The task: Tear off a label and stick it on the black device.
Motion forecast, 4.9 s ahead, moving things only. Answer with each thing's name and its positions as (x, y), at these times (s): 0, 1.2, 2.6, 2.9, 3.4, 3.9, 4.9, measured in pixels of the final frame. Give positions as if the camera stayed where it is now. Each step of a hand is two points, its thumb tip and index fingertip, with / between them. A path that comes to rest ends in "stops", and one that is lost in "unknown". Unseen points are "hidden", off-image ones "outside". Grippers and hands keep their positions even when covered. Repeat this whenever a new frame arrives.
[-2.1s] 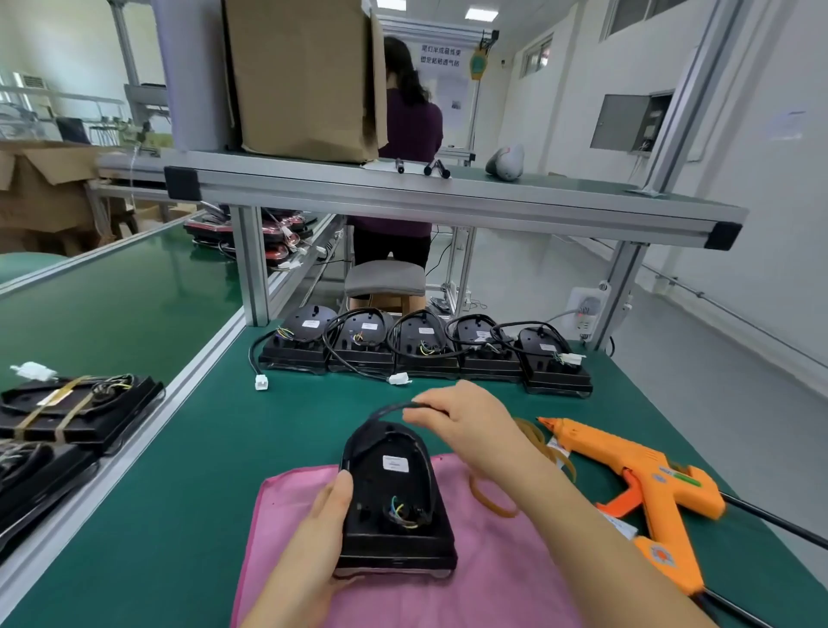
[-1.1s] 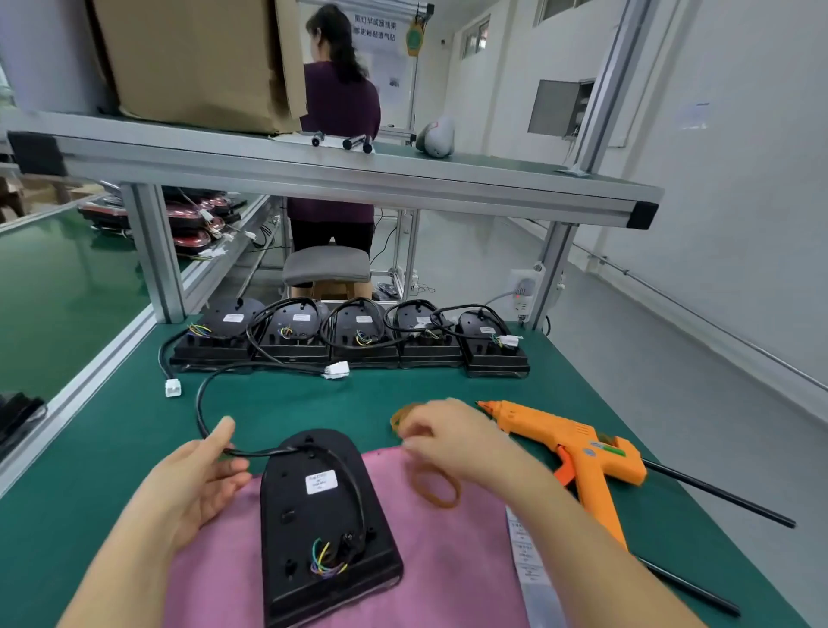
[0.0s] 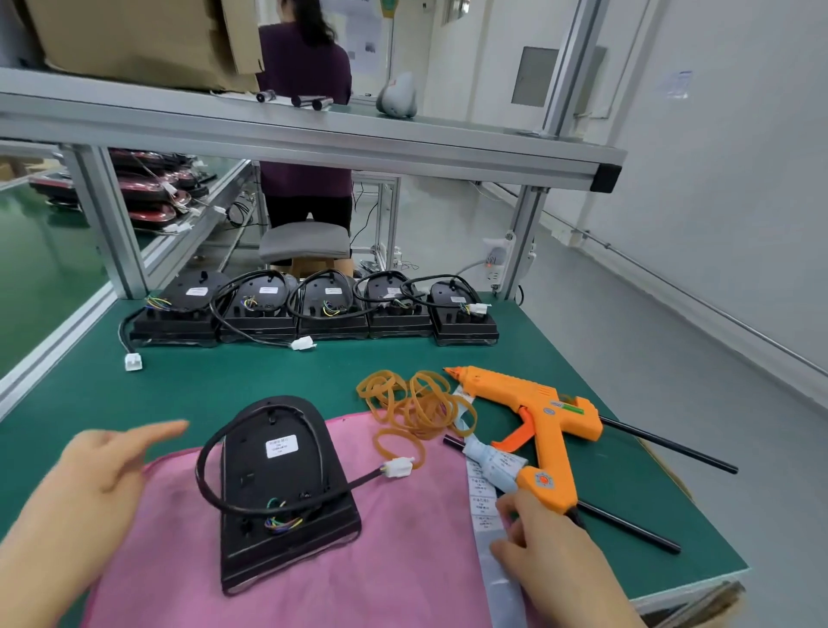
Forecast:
small white label: hidden hidden (308, 424) (282, 441) stops
left hand: (115, 482)/(176, 443) (485, 503)/(486, 503) (279, 406)/(288, 416) (278, 423)/(279, 426) (263, 414)/(261, 431) (258, 414)/(257, 426) (245, 397)/(219, 398)
right hand: (488, 532)/(485, 497) (506, 534)/(497, 494) (319, 423)/(326, 438) (290, 433)/(296, 438) (290, 427)/(314, 436) (291, 428)/(312, 432) (323, 423)/(334, 429)

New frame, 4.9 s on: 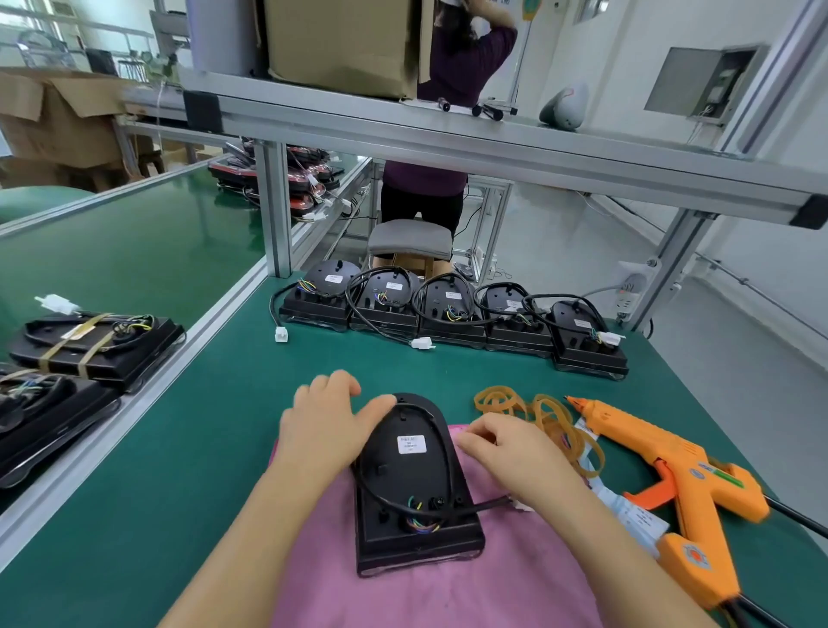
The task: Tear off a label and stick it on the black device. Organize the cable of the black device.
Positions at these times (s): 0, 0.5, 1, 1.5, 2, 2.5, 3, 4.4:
black device with cable and white plug: (414, 482) (414, 484) (415, 442) (425, 462) (428, 471) (434, 455) (429, 439) (408, 427)
small white label: (411, 444) (412, 444) (426, 404) (432, 426) (430, 434) (438, 418) (429, 405) (403, 389)
left hand: (385, 390)/(358, 384) (374, 405)/(369, 464) (378, 376)/(398, 374) (417, 362)/(409, 368) (414, 372)/(394, 372) (409, 416)/(395, 410) (398, 423)/(408, 397) (374, 407)/(388, 386)
right hand: (452, 431)/(459, 439) (430, 409)/(448, 457) (447, 396)/(431, 415) (457, 420)/(446, 422) (451, 426)/(450, 431) (459, 409)/(453, 417) (473, 458)/(480, 408) (487, 490)/(502, 513)

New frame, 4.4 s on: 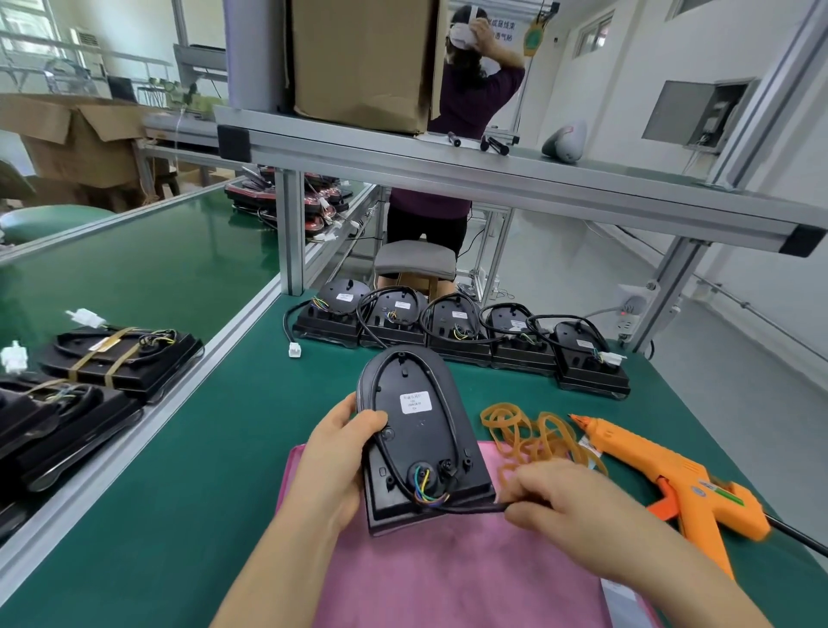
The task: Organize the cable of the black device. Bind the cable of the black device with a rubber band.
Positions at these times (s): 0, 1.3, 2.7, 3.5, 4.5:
black device with cable and white plug: (420, 438) (454, 495) (489, 524) (476, 533) (496, 502)
small white label: (415, 403) (463, 458) (483, 497) (457, 514) (487, 465)
tan rubber band: hidden hidden (518, 391) (487, 422) (484, 453)
left hand: (388, 419)/(401, 399) (425, 472)/(432, 426) (505, 394)/(496, 393) (484, 398)/(477, 397) (453, 483)/(434, 494)
right hand: (496, 499)/(510, 521) (488, 471)/(490, 443) (507, 495)/(506, 440) (473, 498)/(462, 494) (504, 453)/(501, 446)

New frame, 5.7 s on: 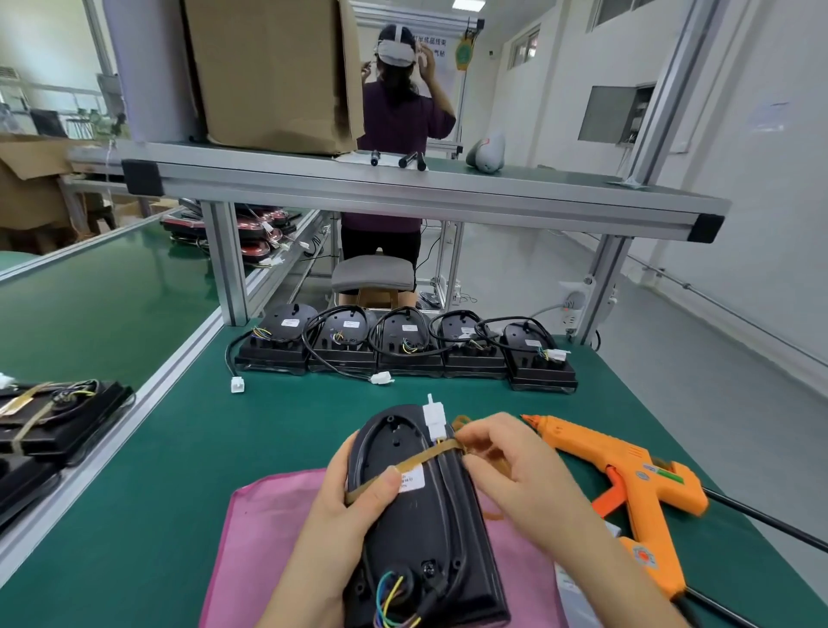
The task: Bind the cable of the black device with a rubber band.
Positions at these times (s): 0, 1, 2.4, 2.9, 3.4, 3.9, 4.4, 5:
black device with cable and white plug: (418, 521) (402, 528) (439, 506) (446, 488) (439, 534) (439, 546) (431, 555) (423, 558)
small white label: (411, 479) (399, 496) (466, 471) (459, 491) (437, 555) (432, 588) (423, 609) (420, 614)
tan rubber band: (411, 462) (404, 482) (448, 460) (447, 477) (432, 532) (429, 548) (424, 564) (437, 592)
left hand: (404, 480)/(389, 430) (389, 502)/(371, 438) (319, 496)/(391, 499) (408, 501)/(389, 434) (388, 525)/(392, 441) (390, 540)/(402, 460) (385, 549)/(404, 469) (402, 533)/(424, 448)
right hand: (460, 455)/(450, 446) (465, 499)/(471, 503) (482, 483)/(435, 475) (431, 576)/(431, 527) (473, 491)/(454, 475) (476, 521)/(475, 526) (465, 522)/(468, 533) (469, 491)/(445, 494)

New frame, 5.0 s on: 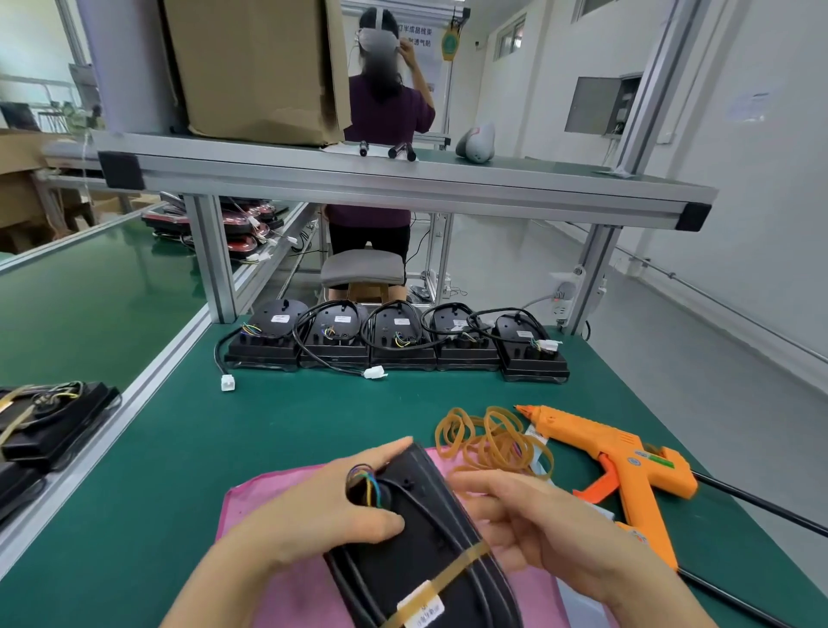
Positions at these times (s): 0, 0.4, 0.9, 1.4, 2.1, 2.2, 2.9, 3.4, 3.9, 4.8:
black device with cable and white plug: (422, 550) (440, 545) (451, 545) (432, 558) (430, 565) (436, 555) (429, 551) (432, 544) (444, 516) (407, 524)
small white label: (420, 606) (449, 578) (462, 579) (467, 604) (448, 609) (451, 594) (441, 588) (438, 576) (452, 546) (392, 561)
tan rubber band: (437, 584) (441, 573) (453, 575) (474, 587) (453, 594) (445, 593) (436, 584) (427, 576) (444, 542) (414, 550)
tan rubber band: hidden hidden (453, 422) (426, 441) (446, 472) (446, 462) (390, 461) (419, 480) (430, 471) (403, 471)
left hand: (401, 526)/(420, 441) (434, 399)/(446, 428) (437, 429)/(433, 427) (419, 438)/(409, 436) (435, 460)/(429, 459) (424, 461)/(421, 462) (343, 487)/(329, 475) (383, 490)/(387, 486) (383, 498)/(381, 503) (382, 495)/(378, 462)
right hand: (466, 482)/(442, 486) (452, 511)/(448, 490) (467, 495)/(451, 485) (430, 517)/(409, 488) (431, 516)/(432, 512) (442, 503)/(442, 501) (442, 499)/(446, 497) (431, 490)/(437, 492) (459, 457)/(478, 447) (457, 468)/(446, 453)

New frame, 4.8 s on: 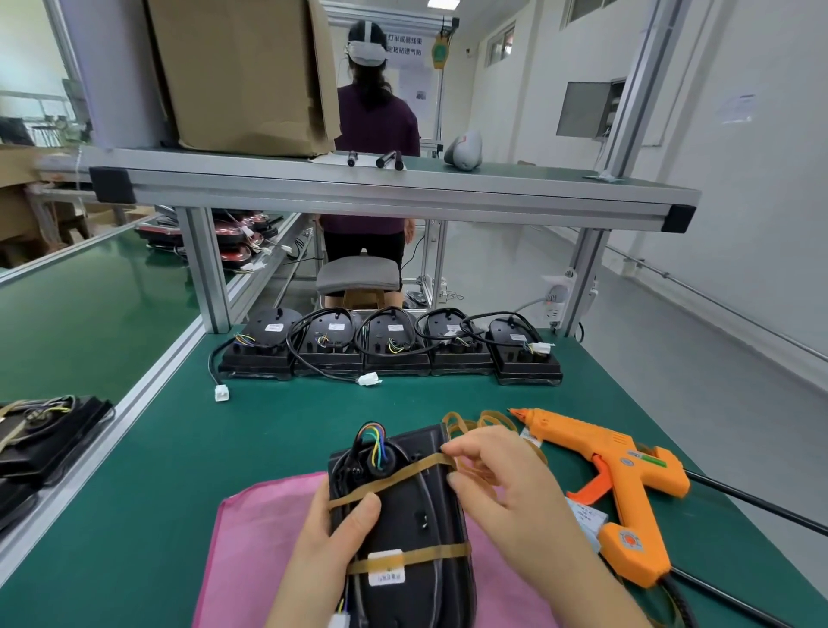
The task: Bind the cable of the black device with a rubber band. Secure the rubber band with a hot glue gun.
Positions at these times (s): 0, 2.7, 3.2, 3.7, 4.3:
black device with cable and white plug: (400, 531) (390, 527) (384, 497) (378, 507) (385, 512)
small white label: (386, 568) (379, 534) (376, 497) (375, 508) (384, 514)
tan rubber band: (408, 557) (397, 521) (390, 485) (386, 498) (393, 504)
tan rubber band: (395, 478) (385, 468) (377, 438) (372, 453) (378, 459)
orange hot glue gun: (618, 464) hidden hidden (537, 447) (529, 464)
left hand: (375, 502)/(370, 469) (373, 511)/(376, 488) (363, 473)/(368, 460) (361, 481)/(365, 468) (369, 487)/(370, 472)

